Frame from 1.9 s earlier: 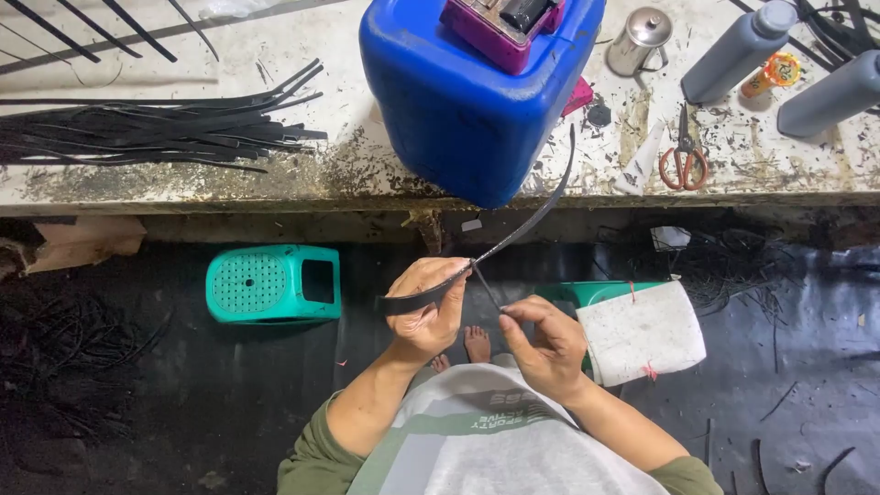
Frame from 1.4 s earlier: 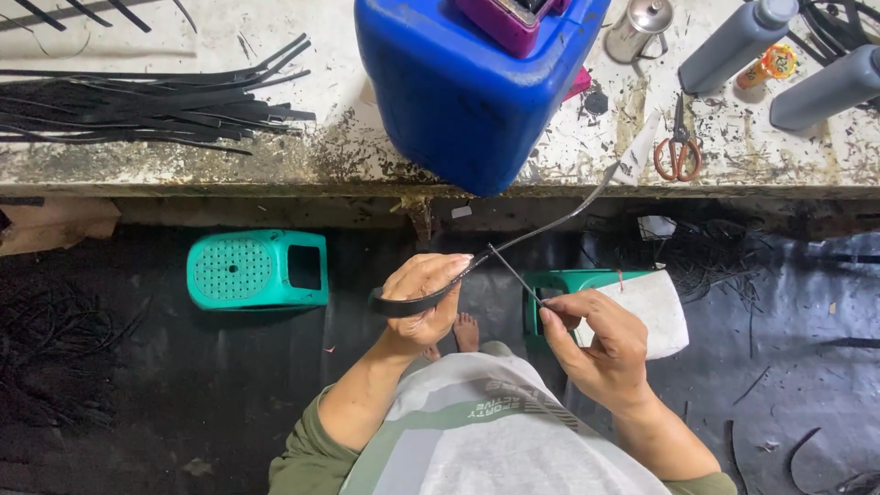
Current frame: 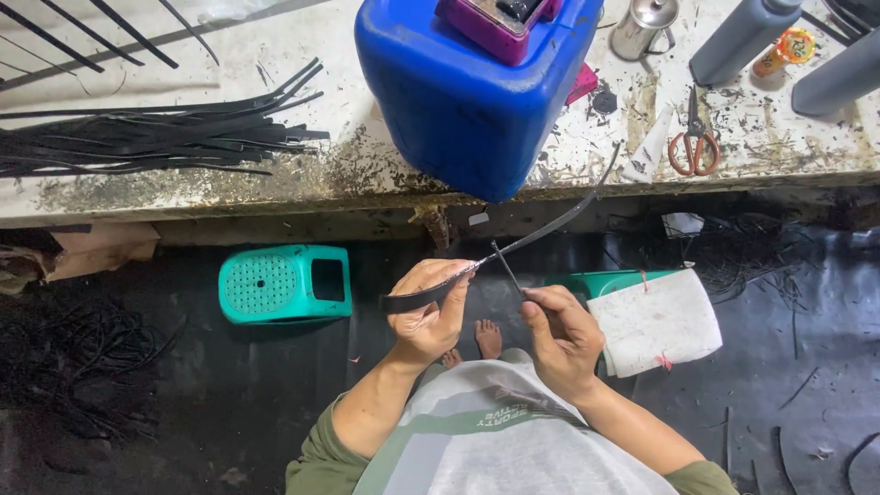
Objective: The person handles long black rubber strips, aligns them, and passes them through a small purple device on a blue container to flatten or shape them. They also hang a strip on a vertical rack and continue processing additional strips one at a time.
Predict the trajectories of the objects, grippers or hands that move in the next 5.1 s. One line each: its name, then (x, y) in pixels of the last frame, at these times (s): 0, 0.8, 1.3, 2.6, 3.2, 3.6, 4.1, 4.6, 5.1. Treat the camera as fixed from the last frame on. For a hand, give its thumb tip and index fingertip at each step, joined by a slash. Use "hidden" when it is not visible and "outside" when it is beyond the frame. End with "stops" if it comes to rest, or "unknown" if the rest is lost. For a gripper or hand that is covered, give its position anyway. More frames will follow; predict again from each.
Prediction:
long black rubber strip: (490, 258) (472, 260) (486, 266) (463, 272) (459, 280) (439, 291) (418, 317) (348, 305) (330, 356)
thin black applicator stick: (509, 269) (452, 316) outside outside stops
left hand: (469, 268)/(468, 270) (462, 274)/(458, 266) (462, 285)/(466, 280) (435, 293)/(432, 288) (400, 319)/(396, 311) (374, 331)/(375, 327) (352, 353)/(357, 350) (370, 362)/(299, 328) (386, 371)/(319, 303)
right hand: (528, 301)/(527, 291) (481, 342)/(483, 329) (621, 47)/(624, 45) (635, 192)/(610, 216) (566, 233)/(556, 231) (538, 259)/(531, 255) (509, 294)/(507, 292) (472, 303)/(465, 303) (388, 309)/(387, 312)

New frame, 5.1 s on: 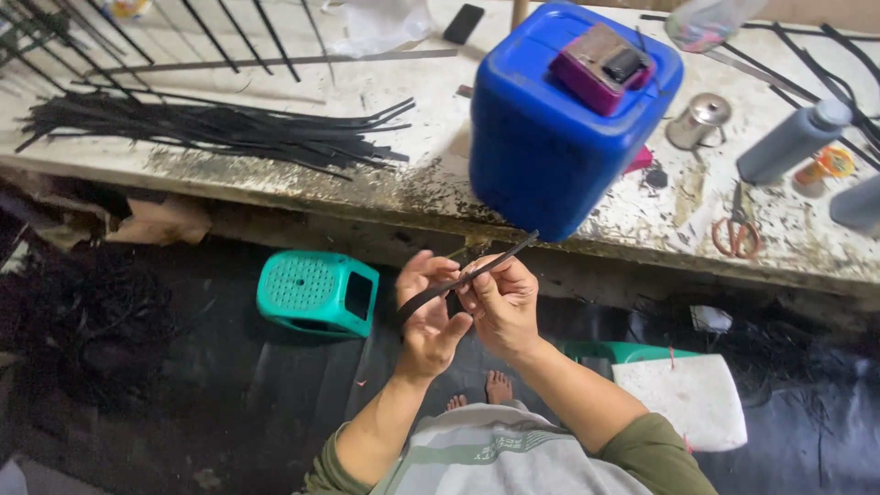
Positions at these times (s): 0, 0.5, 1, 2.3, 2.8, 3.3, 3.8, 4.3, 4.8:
long black rubber strip: (419, 298) (409, 284) (404, 279) (399, 265) (421, 257) (455, 237) (475, 228) (479, 229) (492, 230)
thin black applicator stick: (646, 58) (646, 58) (646, 58) (646, 58) (646, 58) (637, 53) (659, 99) (666, 78) (692, 152)
left hand: (469, 318)/(419, 252) (451, 289)/(441, 259) (429, 283)/(432, 267) (454, 262)/(431, 256) (457, 262)/(434, 254) (486, 244)/(466, 235) (506, 234)/(486, 225) (509, 236)/(489, 227) (515, 238)/(494, 229)
right hand: (477, 269)/(473, 274) (444, 268)/(446, 276) (437, 264)/(438, 275) (477, 256)/(480, 253) (662, 52)/(666, 51) (646, 72)/(648, 74) (678, 95)/(674, 96) (678, 105)/(671, 109) (694, 180)/(698, 179)

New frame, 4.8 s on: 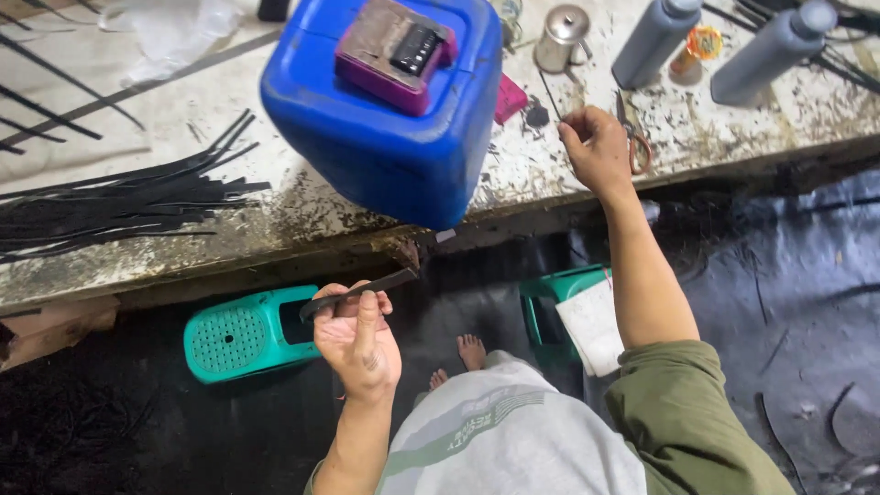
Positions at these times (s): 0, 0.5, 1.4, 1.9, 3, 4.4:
long black rubber strip: (341, 296) (420, 283) (555, 216) (567, 206) (562, 207) (428, 254)
thin black applicator stick: (550, 96) (601, 177) (584, 162) (583, 162) (584, 166) (489, 93)
left hand: (370, 295)/(344, 291) (454, 288)/(430, 278) (587, 218)/(563, 210) (601, 209)/(577, 200) (596, 209)/(573, 200) (475, 242)/(449, 240)
right hand: (560, 127)/(565, 124) (605, 200)/(609, 194) (593, 180)/(591, 182) (594, 185)/(584, 171) (594, 187)/(592, 183) (508, 121)/(506, 113)

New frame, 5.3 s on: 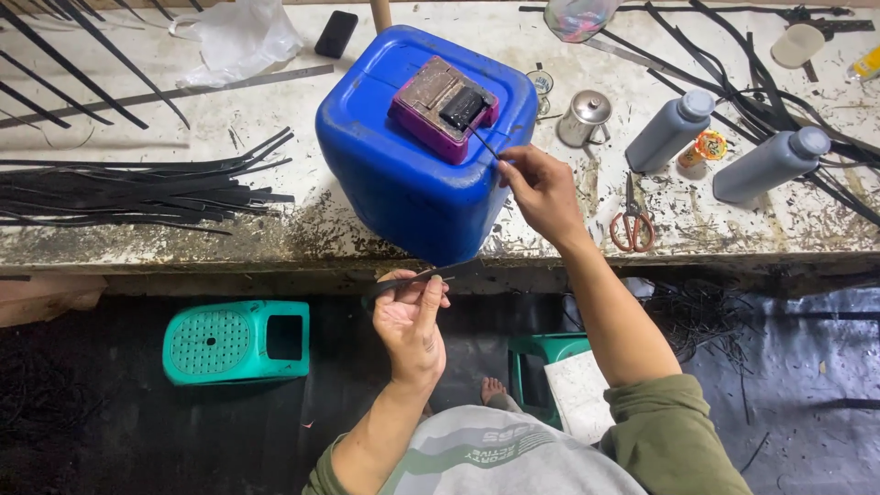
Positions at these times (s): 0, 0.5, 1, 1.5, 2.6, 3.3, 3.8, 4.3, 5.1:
long black rubber strip: (393, 283) (379, 281) (362, 297) (341, 308) (323, 320) (328, 322) stops
thin black applicator stick: (484, 144) (489, 269) (464, 278) (435, 291) (401, 314) (405, 317) (437, 304) (396, 328) (390, 331)
left hand: (437, 280)/(415, 274) (426, 273)/(400, 269) (408, 287)/(382, 286) (390, 295)/(360, 293) (379, 307)/(349, 305) (385, 309)/(354, 307) stops
right hand: (497, 162)/(493, 155) (502, 296)/(503, 288) (480, 306)/(477, 297) (448, 321)/(450, 316) (414, 341)/(419, 337) (419, 341)/(424, 339) (446, 330)/(453, 327) (407, 352)/(413, 346) (399, 350)/(405, 346)

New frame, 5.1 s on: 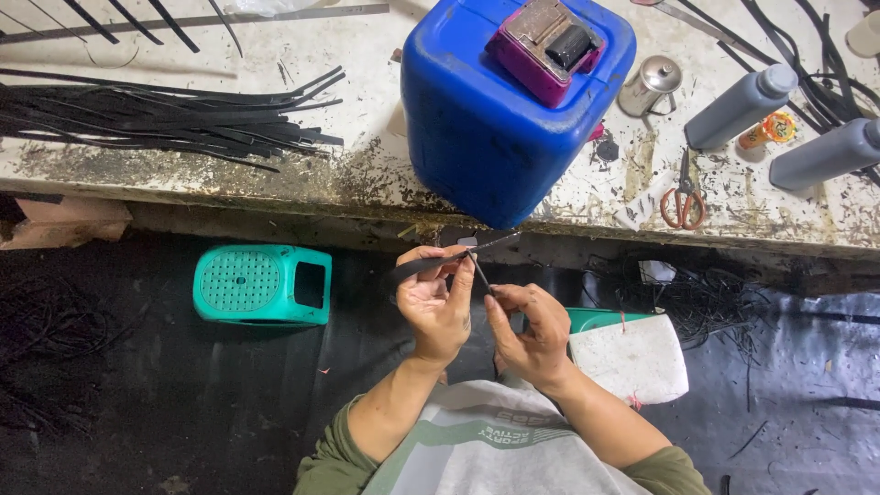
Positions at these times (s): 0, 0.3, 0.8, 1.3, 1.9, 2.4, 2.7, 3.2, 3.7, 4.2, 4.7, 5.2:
long black rubber strip: (418, 264) (418, 264) (418, 267) (422, 270) (459, 246) (479, 230) (470, 248) (487, 291) (632, 424) outside outside outside
thin black applicator stick: (481, 274) (502, 265) (536, 251) (620, 29) (585, 6) (583, 30) (583, 30) (583, 30) (583, 30) (583, 30) (583, 30) hidden
left hand: (473, 259)/(445, 253) (474, 257)/(444, 252) (466, 260)/(438, 254) (466, 273)/(440, 266) (488, 252)/(466, 240) (505, 236)/(483, 224) (492, 253)/(473, 241) (521, 328)/(515, 330) (639, 434)/(630, 436) outside outside outside
right hand: (486, 294)/(492, 290) (508, 287)/(514, 285) (536, 278)/(540, 273) (619, 62)/(625, 72) (585, 28)/(591, 32) (614, 127)/(601, 143) (524, 252)/(529, 251) (520, 286)/(529, 296) (631, 406)/(643, 413) outside outside outside

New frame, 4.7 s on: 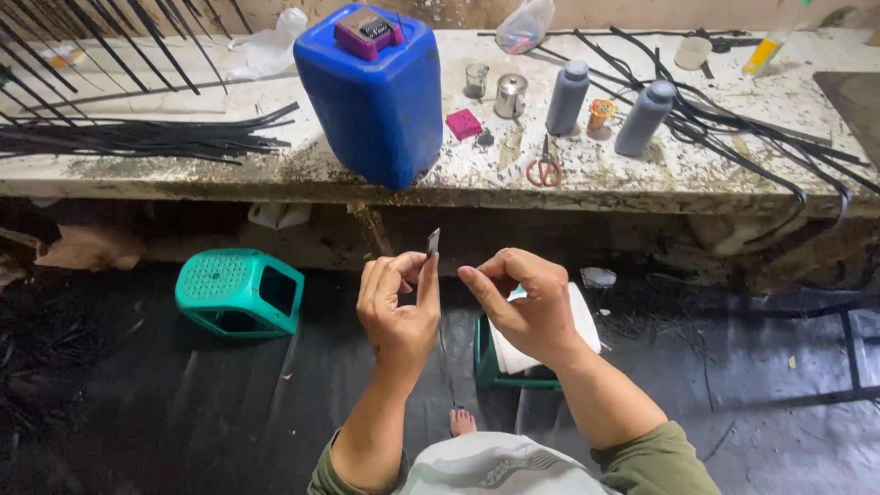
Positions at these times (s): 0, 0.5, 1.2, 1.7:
long black rubber strip: (436, 309) (474, 424) outside outside
left hand: (433, 254)/(428, 257) (480, 357)/(476, 359) (634, 493)/outside outside
right hand: (468, 271)/(473, 283) (527, 395)/(534, 407) outside outside

